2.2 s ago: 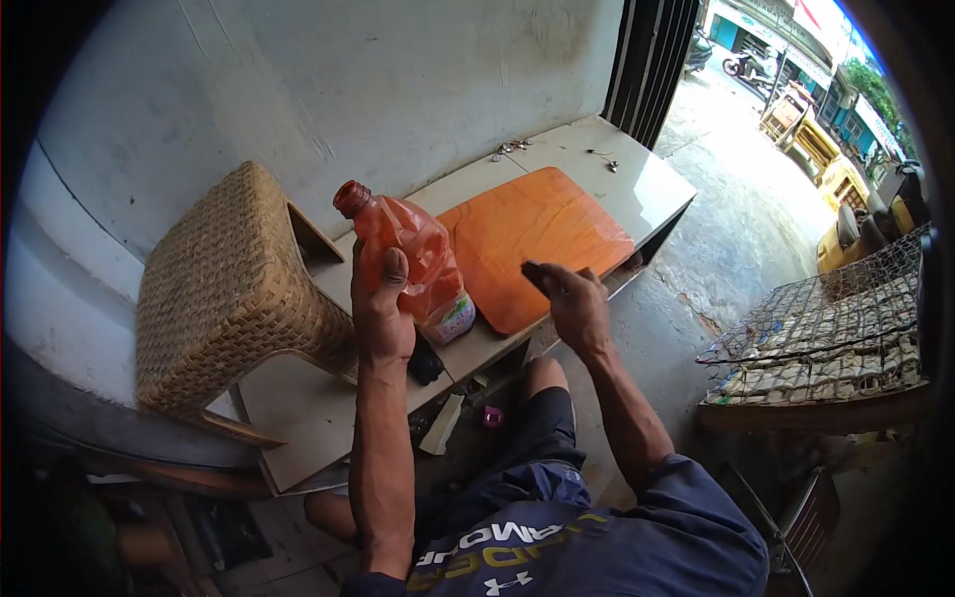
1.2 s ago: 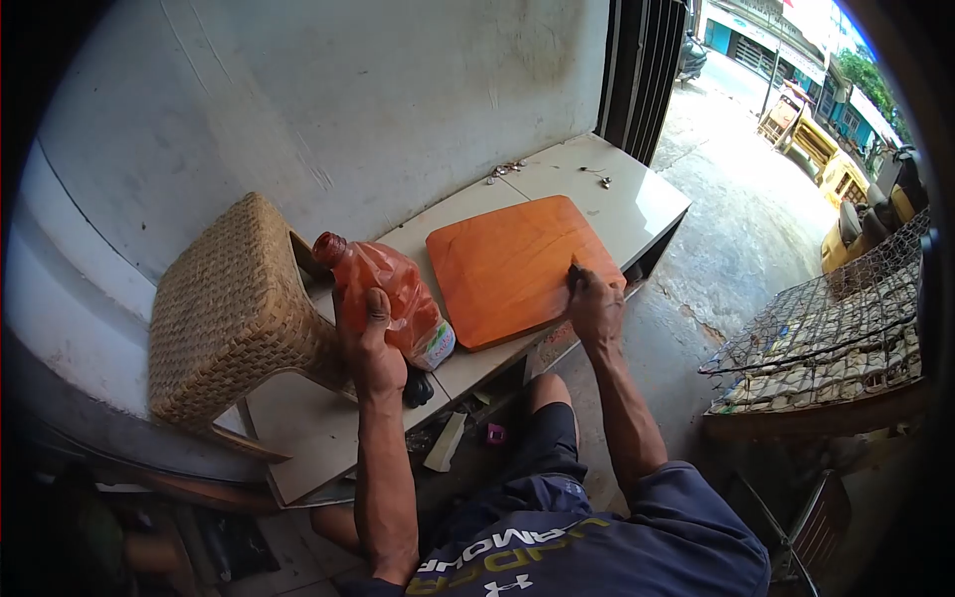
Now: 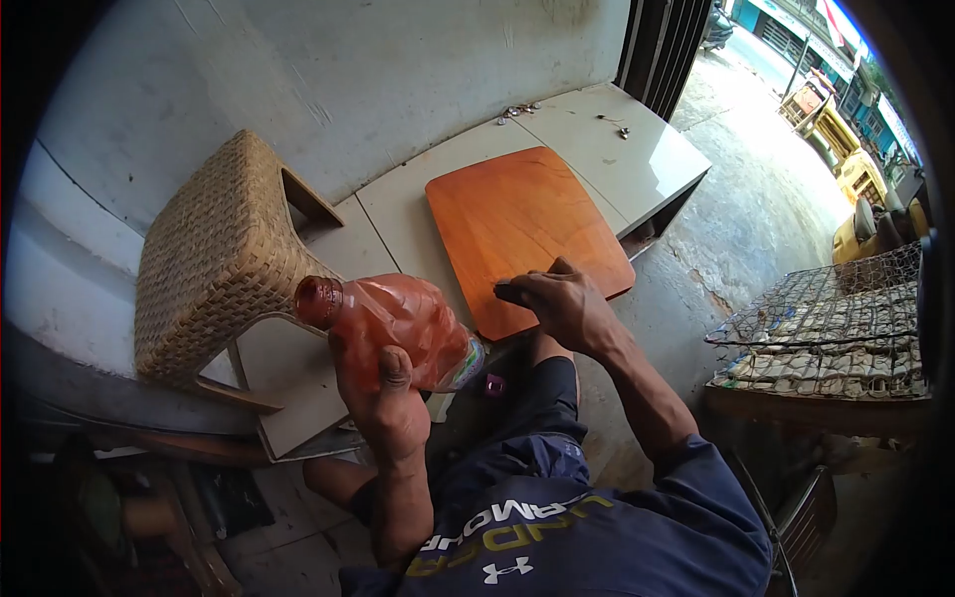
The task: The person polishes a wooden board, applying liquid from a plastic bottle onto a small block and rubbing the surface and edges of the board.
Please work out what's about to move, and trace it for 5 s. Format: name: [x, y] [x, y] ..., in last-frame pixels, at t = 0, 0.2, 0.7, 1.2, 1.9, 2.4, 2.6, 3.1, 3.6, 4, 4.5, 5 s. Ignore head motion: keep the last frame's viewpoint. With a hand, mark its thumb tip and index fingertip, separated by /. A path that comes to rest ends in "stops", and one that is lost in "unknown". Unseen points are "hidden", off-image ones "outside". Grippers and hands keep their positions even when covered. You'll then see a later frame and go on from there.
plastic bottle of orange liquid: [397, 331] [393, 337] [403, 350] [420, 351] [430, 345] [446, 345] [444, 346] [451, 354] [452, 353] [450, 349] [446, 349] [439, 344]
small dark polishing block: [510, 293] [502, 334] [520, 311] [540, 309] [577, 324] [587, 270] [615, 313] [611, 271] [643, 316] [643, 271] [577, 264] [588, 276]
left hand: [391, 354]/[349, 291] [383, 361]/[346, 301] [393, 371]/[365, 306] [413, 370]/[381, 307] [419, 365]/[384, 304] [437, 363]/[401, 301] [431, 362]/[388, 300] [441, 372]/[397, 306] [435, 372]/[382, 305] [433, 364]/[384, 297] [426, 365]/[383, 299] [419, 359]/[379, 293]
right hand: [530, 297]/[508, 285] [529, 343]/[501, 330] [548, 333]/[522, 324] [571, 321]/[542, 307] [601, 317]/[572, 307] [612, 280]/[587, 266] [638, 311]/[613, 303] [631, 277]/[613, 261] [664, 319]/[644, 307] [662, 277]/[644, 268] [599, 266]/[578, 255] [613, 275]/[597, 271]

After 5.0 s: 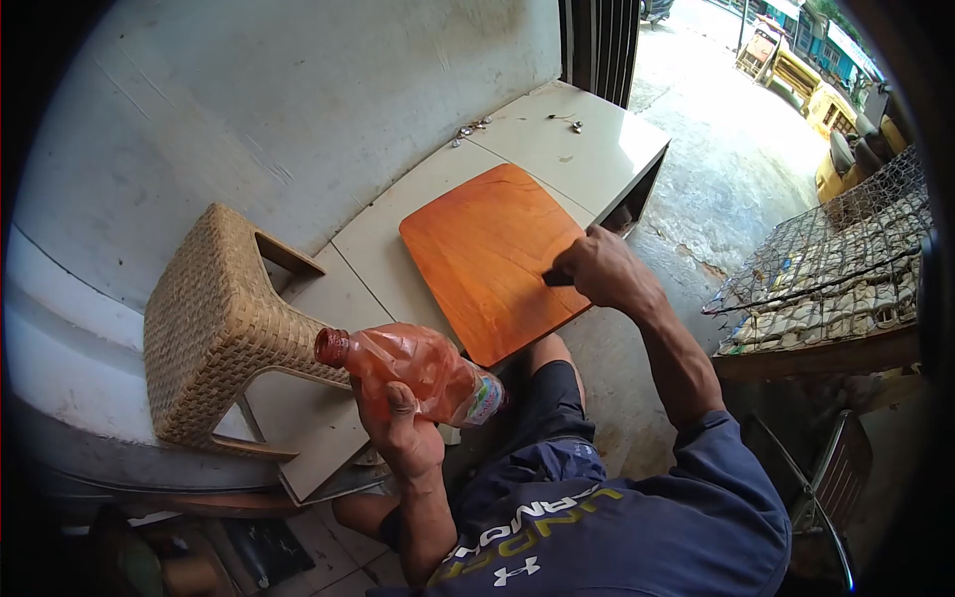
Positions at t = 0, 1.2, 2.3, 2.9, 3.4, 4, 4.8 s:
plastic bottle of orange liquid: [413, 372] [412, 374] [428, 382] [437, 381] [431, 381] stops
small dark polishing block: [557, 278] [565, 284] [513, 210] [493, 189] [472, 189] [561, 299] [535, 295]
left hand: [393, 388]/[355, 334] [406, 390]/[384, 339] [421, 401]/[396, 344] [425, 396]/[402, 341] [417, 393]/[396, 344] [413, 395]/[385, 345] [417, 394]/[401, 347]
right hand: [581, 272]/[565, 271] [588, 276]/[570, 276] [526, 206]/[516, 204] [511, 181]/[497, 182] [487, 187]/[478, 186] [578, 288]/[567, 293] [550, 294]/[533, 293]

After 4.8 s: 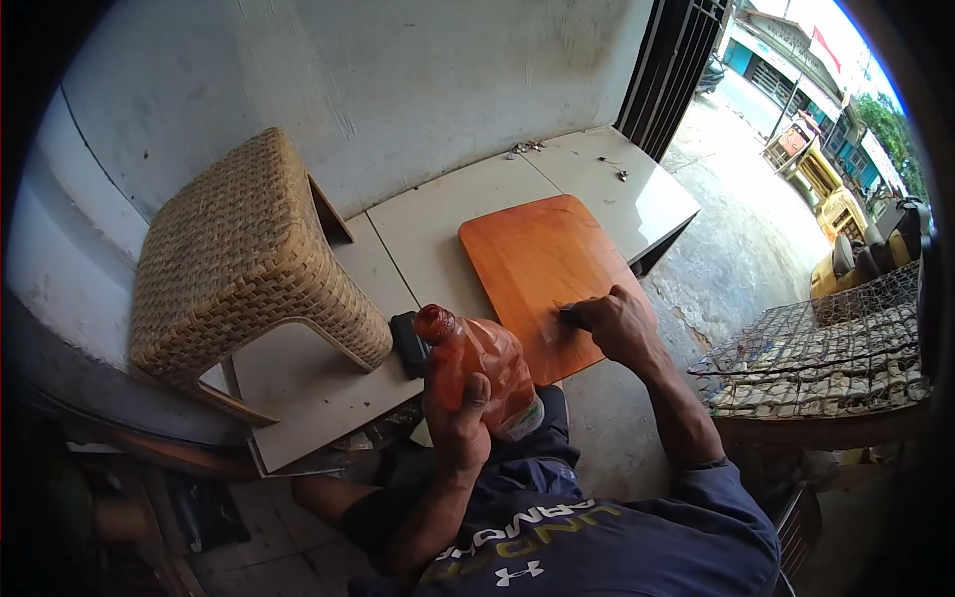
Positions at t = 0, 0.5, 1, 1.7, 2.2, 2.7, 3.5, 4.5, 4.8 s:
plastic bottle of orange liquid: [483, 370] [491, 382] [499, 394] [502, 392] [549, 420] [558, 415] [558, 419] [550, 413] [542, 408]
small dark polishing block: [573, 316] [515, 229] [563, 297] [574, 342] [513, 270] [632, 237] [639, 340] [570, 285] [582, 247]
orange wooden board: [552, 287] [550, 288] [549, 288] [556, 286] [561, 286] [572, 289] [547, 297] [537, 296] [537, 294]
right hand: [588, 318]/[571, 314] [530, 226]/[519, 224] [582, 296]/[566, 289] [587, 333]/[565, 327] [535, 270]/[515, 263] [646, 241]/[636, 232] [650, 340]/[644, 332] [586, 271]/[575, 271] [605, 248]/[588, 243]

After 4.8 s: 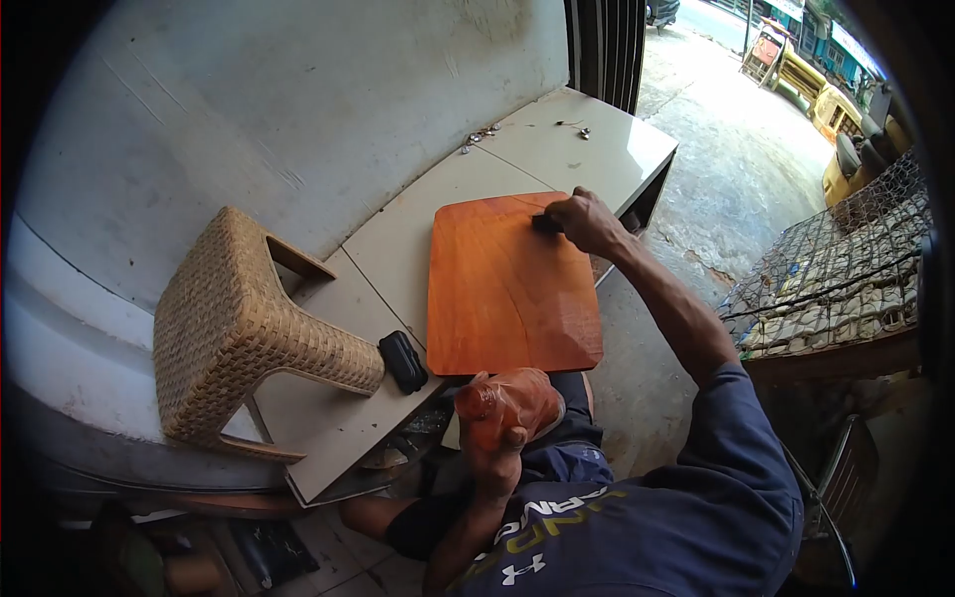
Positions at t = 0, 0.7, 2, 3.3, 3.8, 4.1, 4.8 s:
plastic bottle of orange liquid: [510, 406] [512, 401] [535, 399] [522, 398] [518, 402] [530, 393] [526, 394]
small dark polishing block: [545, 224] [566, 242] [581, 210] [573, 241] [595, 189] [602, 267] [585, 203]
left hand: [519, 433]/[472, 374] [508, 429]/[464, 368] [530, 425]/[496, 365] [526, 424]/[505, 373] [515, 431]/[489, 369] [517, 417]/[484, 361] [502, 406]/[458, 361]
right hand: [569, 218]/[551, 218] [584, 243]/[571, 238] [597, 205]/[582, 201] [583, 234]/[574, 232] [609, 186]/[605, 180] [617, 261]/[604, 255] [598, 203]/[592, 198]

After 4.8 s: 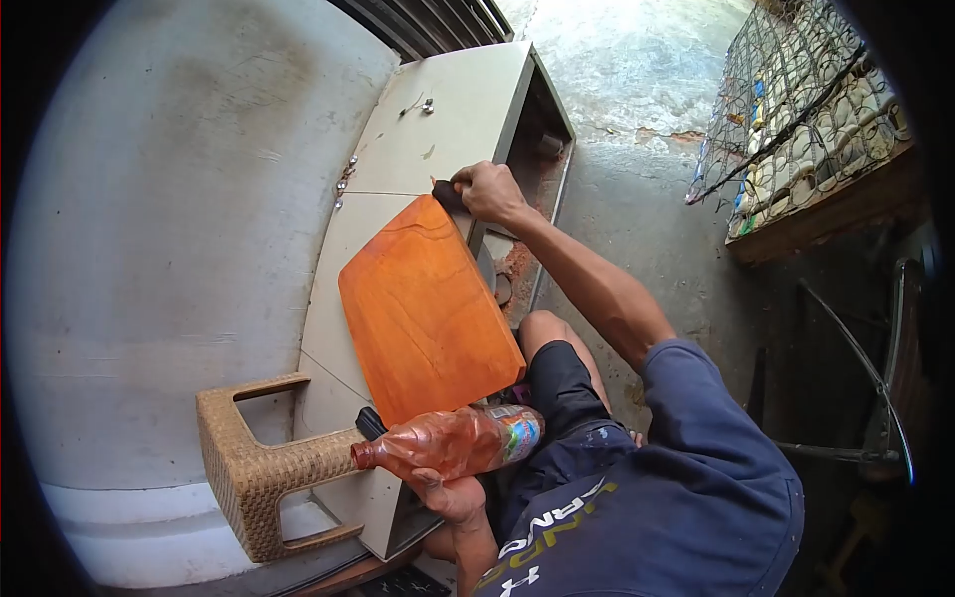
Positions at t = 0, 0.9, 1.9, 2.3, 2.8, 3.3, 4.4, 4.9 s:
plastic bottle of orange liquid: [452, 443] [438, 451] [456, 451] [441, 473] [428, 492] [425, 516] [439, 423] [431, 415]
small dark polishing block: [446, 194] [538, 312] [461, 417] [457, 416] [477, 412] [472, 425] [520, 209] [511, 219]
orange wooden board: [427, 310] [423, 300] [417, 291] stops
left hand: [412, 478]/[385, 437] [409, 493]/[378, 437] [485, 461]/[438, 430] [475, 460]/[431, 435] [476, 472]/[436, 444] [467, 484]/[436, 464] [442, 447]/[411, 409] [425, 441]/[394, 405]
right hand: [458, 185]/[454, 181] [544, 327]/[547, 299] [489, 415]/[455, 401] [484, 425]/[452, 409] [506, 419]/[474, 406] [497, 430]/[472, 415] [522, 209]/[525, 192] [521, 222]/[517, 208]

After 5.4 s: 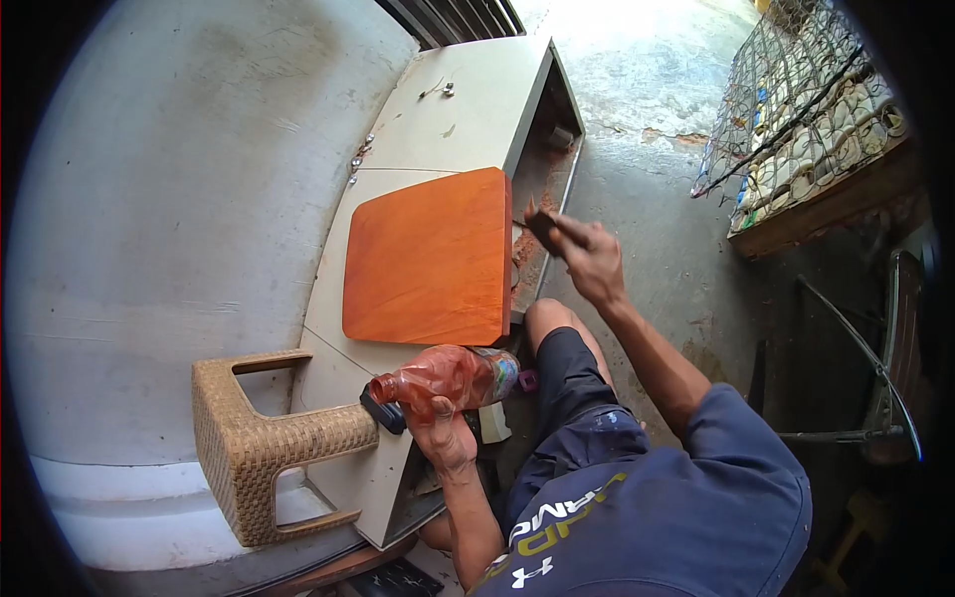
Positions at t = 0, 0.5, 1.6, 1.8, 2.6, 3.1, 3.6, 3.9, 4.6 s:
plastic bottle of orange liquid: [448, 379] [446, 378] [431, 394] [431, 400] [317, 438] [277, 431] [284, 408] [294, 405] [298, 401]
small dark polishing block: [542, 228] [530, 231] [513, 296] [530, 307] [518, 232] [494, 251] [480, 169] [460, 166] [416, 337]
orange wooden board: [430, 258] [430, 258] [413, 259] [414, 257] [401, 261] [401, 261] [400, 263] [402, 262] [389, 268]
left hand: [439, 404]/[407, 366] [434, 401]/[405, 364] [421, 418]/[388, 378] [414, 433]/[381, 384] [289, 479]/[266, 435] [264, 463]/[234, 441] [268, 422]/[245, 405] [272, 425]/[257, 401] [269, 422]/[249, 397]
right hand: [557, 236]/[550, 217] [543, 238]/[541, 214] [536, 308]/[532, 287] [544, 314]/[536, 296] [540, 239]/[530, 219] [506, 267]/[501, 242] [491, 178]/[489, 153] [469, 176]/[461, 156] [428, 341]/[409, 332]

